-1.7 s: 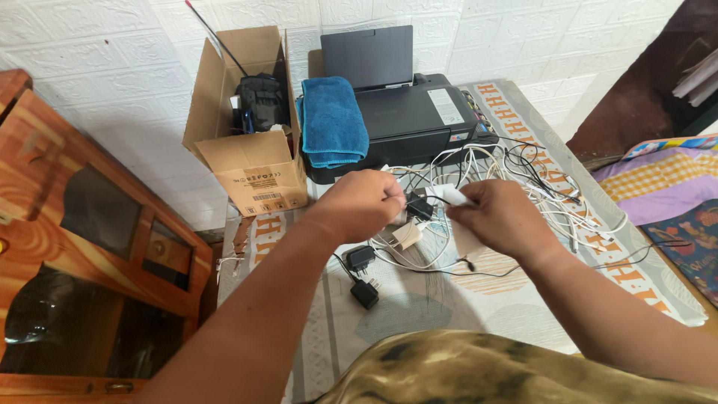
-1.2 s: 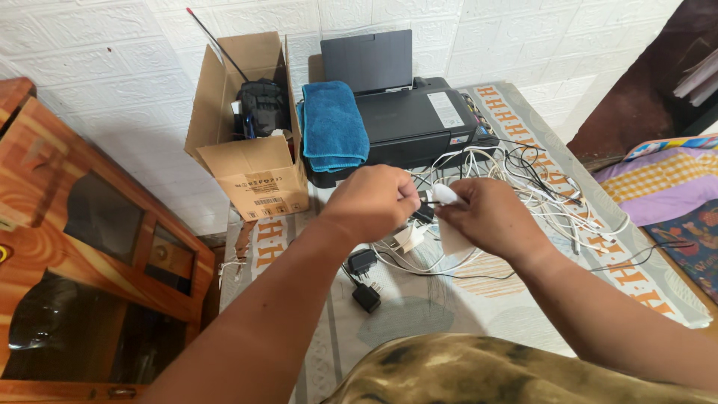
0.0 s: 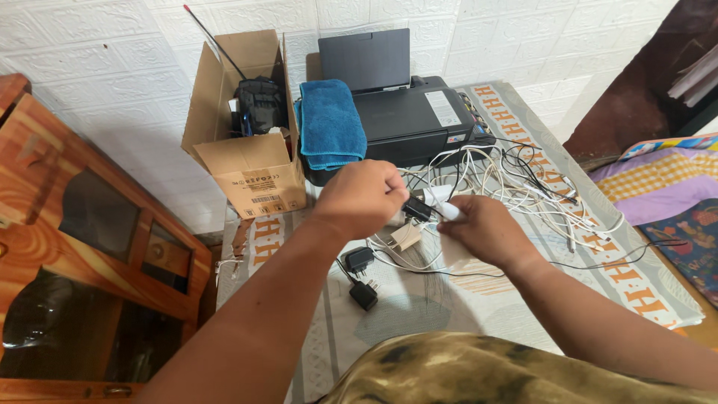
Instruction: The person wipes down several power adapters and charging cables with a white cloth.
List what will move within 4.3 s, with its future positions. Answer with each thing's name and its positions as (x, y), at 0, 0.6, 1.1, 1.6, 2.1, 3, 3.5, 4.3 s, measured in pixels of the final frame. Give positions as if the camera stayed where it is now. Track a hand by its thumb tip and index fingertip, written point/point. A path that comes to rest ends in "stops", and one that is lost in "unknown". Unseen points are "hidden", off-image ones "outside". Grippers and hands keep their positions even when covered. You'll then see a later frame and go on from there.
white cloth: (448, 215) (439, 219) (454, 208) (468, 196) (441, 209) (432, 193) (424, 231) (455, 159)
left hand: (404, 193)/(401, 192) (421, 213)/(413, 215) (406, 210)/(405, 211) (398, 200)/(405, 206) (406, 189)/(414, 198) (410, 199)/(418, 204) (422, 175)/(427, 195) (433, 161)/(442, 165)
right hand: (441, 227)/(441, 214) (429, 221)/(427, 197) (454, 196)/(447, 188) (475, 180)/(463, 171) (432, 205)/(426, 208) (432, 196)/(422, 185) (441, 231)/(405, 231) (444, 166)/(447, 160)

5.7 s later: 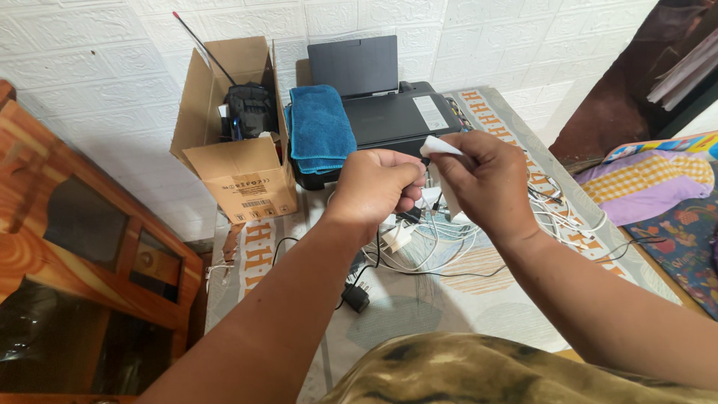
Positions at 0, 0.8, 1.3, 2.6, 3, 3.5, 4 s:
white cloth: (442, 157) (443, 160) (479, 164) (473, 166) (469, 170) (448, 157) (443, 156)
right hand: (436, 157)/(435, 145) (438, 161)/(439, 148) (475, 142)/(473, 136) (468, 149)/(468, 141) (464, 154)/(464, 146) (440, 156)/(443, 147) (434, 155)/(438, 147)

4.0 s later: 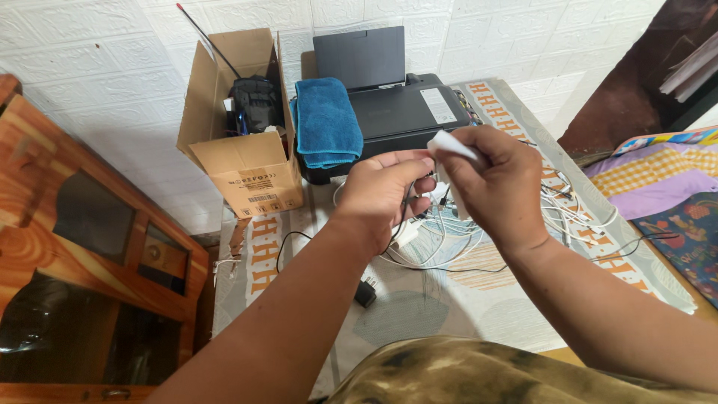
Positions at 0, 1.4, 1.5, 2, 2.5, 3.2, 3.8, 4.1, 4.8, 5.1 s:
white cloth: (451, 151) (449, 155) (447, 157) (435, 163) (438, 156) (432, 164) (437, 173) (377, 244) (408, 196) (443, 179)
left hand: (428, 163)/(430, 160) (427, 161)/(435, 152) (422, 162)/(428, 148) (418, 152)/(422, 144) (417, 159)/(425, 145) (404, 176)/(392, 138) (361, 169)/(360, 151) (297, 137)/(295, 117) (305, 233)/(309, 235) (381, 305)/(371, 279)
right hand: (442, 151)/(447, 142) (443, 156)/(439, 144) (439, 160)/(436, 147) (428, 166)/(427, 152) (432, 160)/(429, 141) (428, 170)/(424, 148) (428, 165)/(423, 154) (341, 229)/(332, 222) (386, 184)/(382, 186) (433, 166)/(432, 164)

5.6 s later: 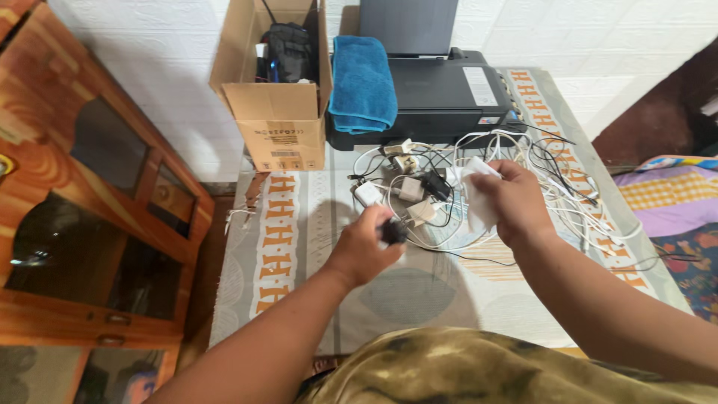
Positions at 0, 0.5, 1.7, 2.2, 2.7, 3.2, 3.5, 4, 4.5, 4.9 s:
white cloth: (478, 193) (454, 175) (439, 173) (404, 172) (366, 160) (350, 144) (350, 146) (347, 144) stops
black power adapter with cable: (393, 231) (410, 175) (400, 161) (362, 160) (320, 147) (304, 133) (303, 130) stops
left hand: (398, 248)/(389, 217) (420, 200)/(414, 151) (406, 185)/(403, 140) (371, 184)/(367, 137) (334, 171)/(330, 127) (320, 155)/(323, 109) (317, 151)/(324, 112) (315, 147)/(325, 112) (310, 137)/(324, 114) (305, 133)/(322, 114)
right hand: (475, 176)/(477, 174) (449, 158)/(445, 151) (432, 155)/(435, 149) (396, 150)/(398, 143) (358, 137)/(363, 131) (342, 121)/(348, 115) stops

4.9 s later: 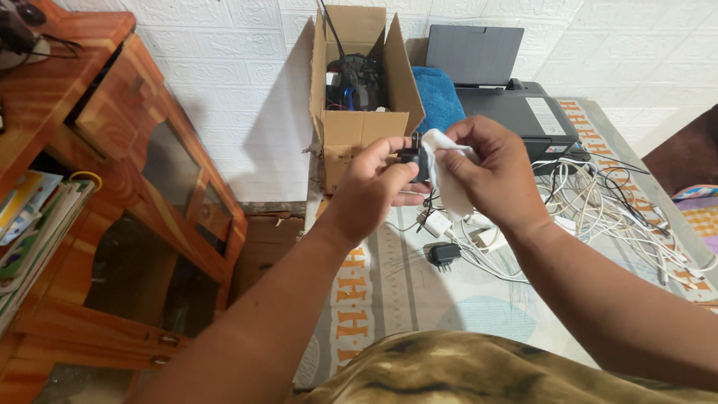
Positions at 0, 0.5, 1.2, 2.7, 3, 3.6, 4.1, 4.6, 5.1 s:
right hand: (440, 154)/(443, 148) (435, 165)/(437, 156) (435, 163)/(437, 158) (439, 160)/(437, 156) (440, 161)/(440, 157) (442, 164)/(442, 159) (442, 163)/(442, 158) (436, 159)/(438, 156) (437, 170)/(437, 165)

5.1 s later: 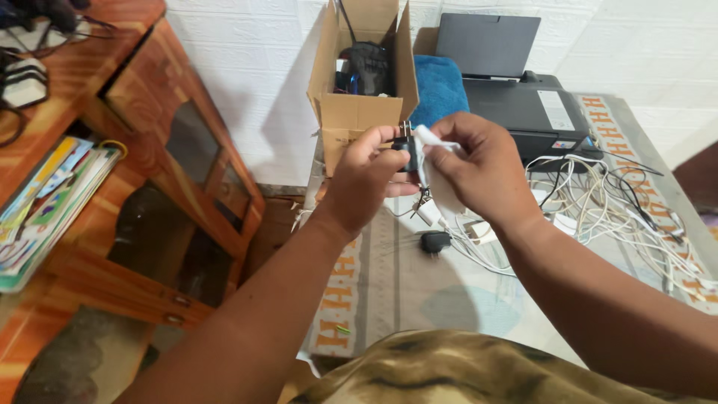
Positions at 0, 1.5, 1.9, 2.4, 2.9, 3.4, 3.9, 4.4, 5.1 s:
white cloth: (436, 166) (591, 326) (669, 342) outside outside outside (707, 108) (692, 93) (687, 96)
black power adapter with cable: (405, 154) (559, 347) (630, 359) outside outside outside (696, 127) (677, 114) (671, 120)
left hand: (402, 154)/(411, 138) (589, 365)/(530, 320) (665, 365)/(597, 333) outside/(703, 299) outside outside (711, 121)/(676, 118) (693, 110)/(658, 108) (689, 115)/(649, 111)
right hand: (431, 149)/(432, 144) (583, 316)/(567, 292) (667, 333)/(648, 311) outside outside outside (709, 101)/(701, 100) (699, 86)/(690, 88) (693, 86)/(682, 89)

